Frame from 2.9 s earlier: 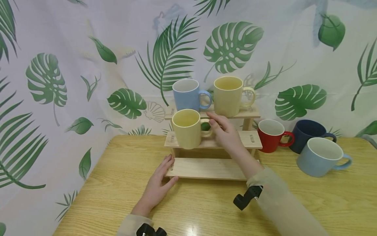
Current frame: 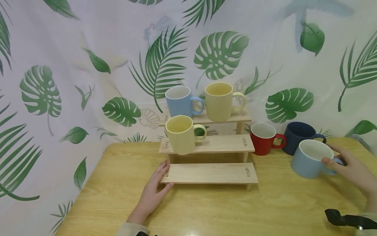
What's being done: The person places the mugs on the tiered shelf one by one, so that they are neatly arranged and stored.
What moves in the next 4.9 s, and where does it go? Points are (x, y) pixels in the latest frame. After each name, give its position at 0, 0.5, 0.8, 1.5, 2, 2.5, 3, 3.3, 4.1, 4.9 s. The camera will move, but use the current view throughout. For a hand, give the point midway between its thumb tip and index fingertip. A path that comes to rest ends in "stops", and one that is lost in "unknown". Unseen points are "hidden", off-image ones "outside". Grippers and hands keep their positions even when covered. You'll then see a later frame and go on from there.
light blue mug: (312, 159) (311, 159) (310, 159) (304, 142) (272, 132) (235, 130) (223, 133) stops
right hand: (318, 147) (315, 146) (313, 146) (317, 131) (288, 122) (249, 118) (235, 122) (235, 122) (239, 121) (265, 127)

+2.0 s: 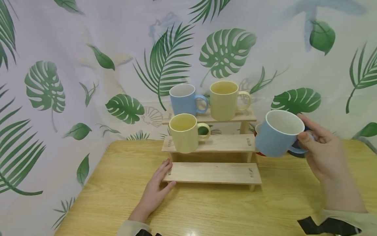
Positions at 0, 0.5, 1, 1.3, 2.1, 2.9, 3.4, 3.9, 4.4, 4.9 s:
light blue mug: (279, 133) (240, 130) (228, 133) stops
red mug: (257, 146) (257, 146) (257, 146) (257, 146) (257, 146) (257, 146) (271, 139) stops
right hand: (295, 123) (255, 118) (240, 122) (240, 121) (243, 121) (270, 127) (270, 129) (271, 133) (270, 132) (275, 133)

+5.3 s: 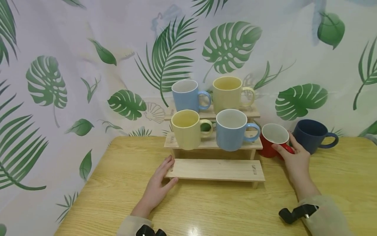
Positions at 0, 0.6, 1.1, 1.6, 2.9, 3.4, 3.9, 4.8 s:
red mug: (273, 140) (285, 148) (286, 165) (245, 173) (188, 166) stops
right hand: (281, 134) (295, 142) (298, 154) (257, 160) (202, 153) (202, 151) (203, 152) (232, 160)

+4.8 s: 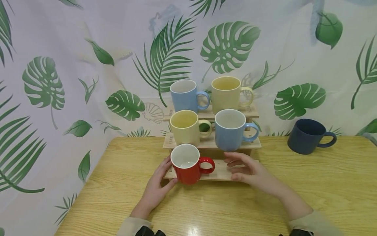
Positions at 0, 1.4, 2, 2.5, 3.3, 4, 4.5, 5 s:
navy blue mug: (306, 136) (306, 136) (307, 135) (305, 136) (300, 137) (299, 140) (287, 145) (281, 154)
right hand: (231, 161) (316, 129) (324, 133) (321, 132) (309, 132) (307, 133) (298, 135) (291, 140)

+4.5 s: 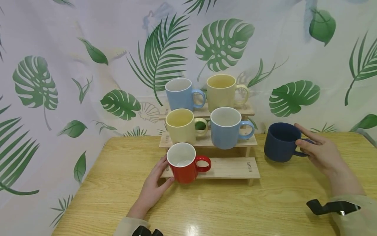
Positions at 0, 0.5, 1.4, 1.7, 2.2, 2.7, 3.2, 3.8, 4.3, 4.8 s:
navy blue mug: (282, 142) (276, 152) (234, 163) (232, 162) (228, 163) stops
right hand: (293, 132) (286, 137) (248, 148) (244, 148) (241, 149) stops

